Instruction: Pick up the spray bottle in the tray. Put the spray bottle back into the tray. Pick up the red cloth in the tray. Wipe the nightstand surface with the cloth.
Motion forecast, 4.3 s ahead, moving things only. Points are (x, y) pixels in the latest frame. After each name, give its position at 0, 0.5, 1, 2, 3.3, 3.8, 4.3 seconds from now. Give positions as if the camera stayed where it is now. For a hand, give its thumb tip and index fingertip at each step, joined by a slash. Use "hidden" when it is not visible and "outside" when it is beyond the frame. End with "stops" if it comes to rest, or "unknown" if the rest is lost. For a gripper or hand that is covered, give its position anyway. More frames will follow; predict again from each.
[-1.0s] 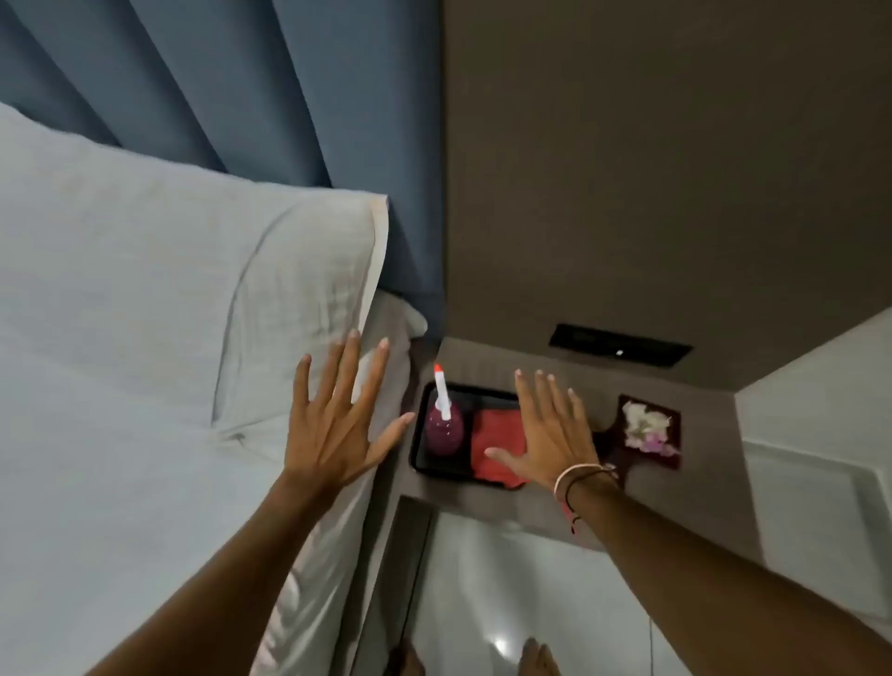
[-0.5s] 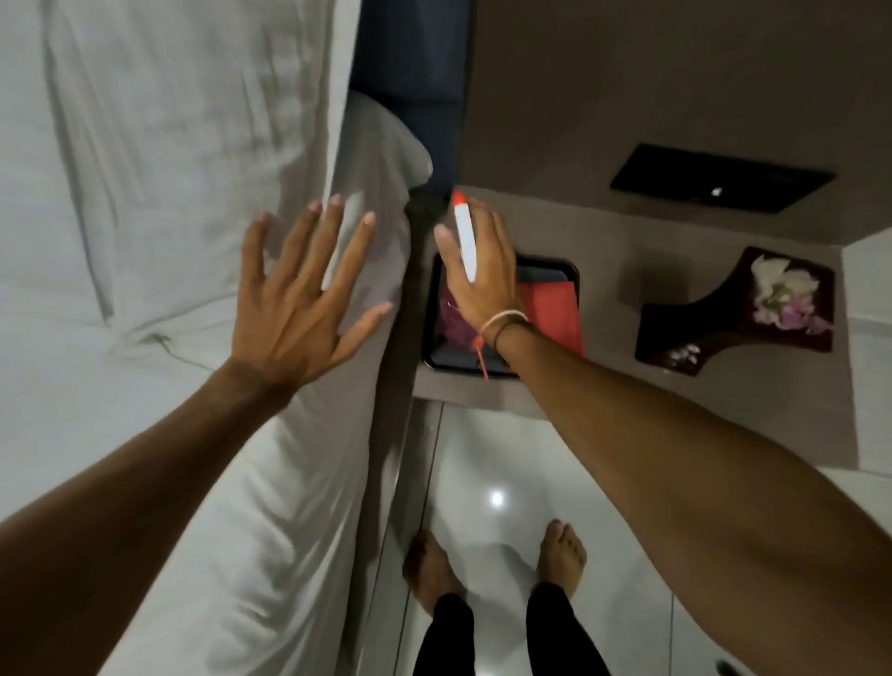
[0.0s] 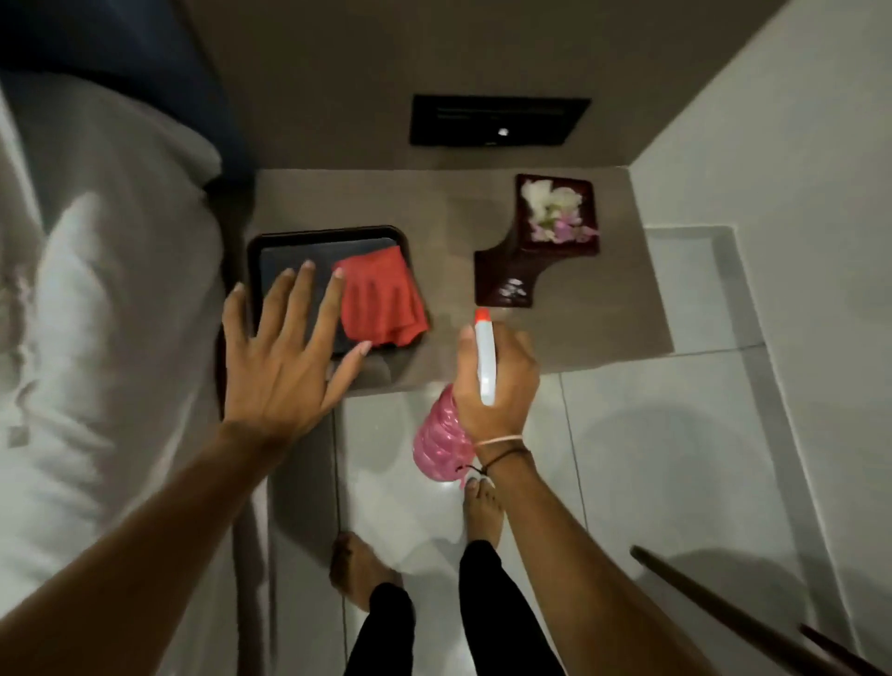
pink spray bottle: (453, 418) (511, 449) (474, 394) (293, 284) stops
red cloth: (381, 297) (381, 297) (381, 297) (381, 297) (444, 347) (547, 421) (581, 387)
dark red vase with flowers: (532, 244) (532, 244) (532, 244) (532, 244) (532, 244) (532, 244) (521, 264)
left hand: (354, 336)/(321, 271) (410, 369)/(381, 312) (321, 357)/(283, 294) (232, 342)/(189, 323) (387, 317)/(385, 294) (622, 270)/(623, 195) (592, 239)/(591, 189)
right hand: (474, 328)/(472, 353) (526, 354)/(524, 373) (472, 335)/(473, 347) (288, 292)/(314, 226) (460, 362)/(446, 339) (553, 418)/(548, 409) (592, 387)/(581, 376)

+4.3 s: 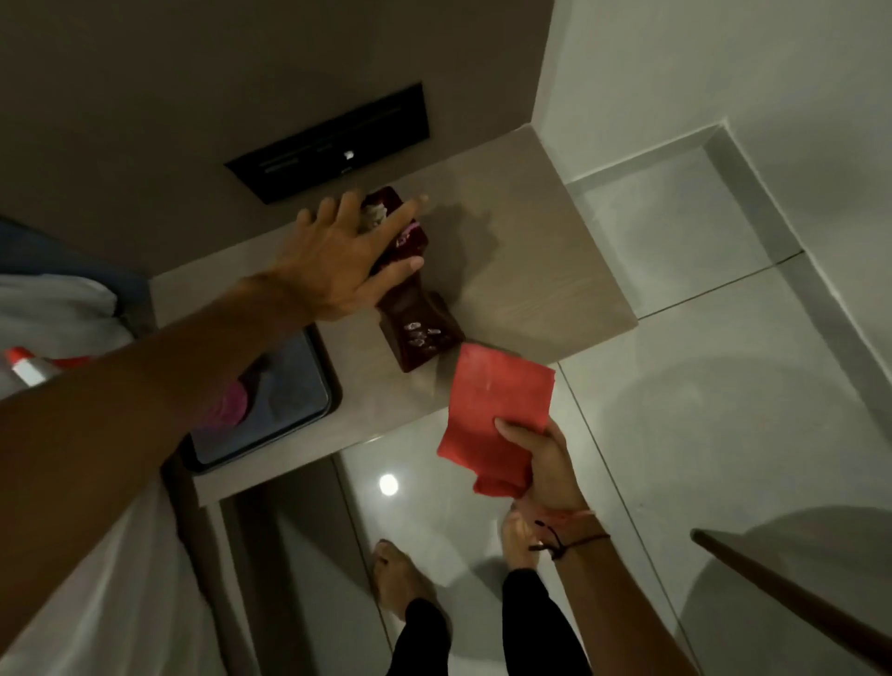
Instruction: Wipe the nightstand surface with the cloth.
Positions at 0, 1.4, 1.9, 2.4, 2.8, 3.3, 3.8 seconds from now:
red cloth: (496, 415) (477, 326) (409, 411) (453, 338) (433, 399) (467, 446) (490, 426)
dark red vase with flowers: (407, 290) (407, 301) (407, 298) (400, 299) (404, 293) (389, 260) (419, 248)
left hand: (416, 264)/(415, 199) (390, 264)/(395, 212) (396, 271)/(403, 211) (391, 263)/(399, 205) (390, 265)/(399, 206) (386, 232)/(396, 164) (430, 255)/(435, 178)
right hand: (489, 423)/(490, 404) (438, 365)/(468, 313) (381, 463)/(370, 409) (420, 372)/(435, 327) (396, 443)/(390, 397) (467, 441)/(476, 415) (494, 425)/(498, 395)

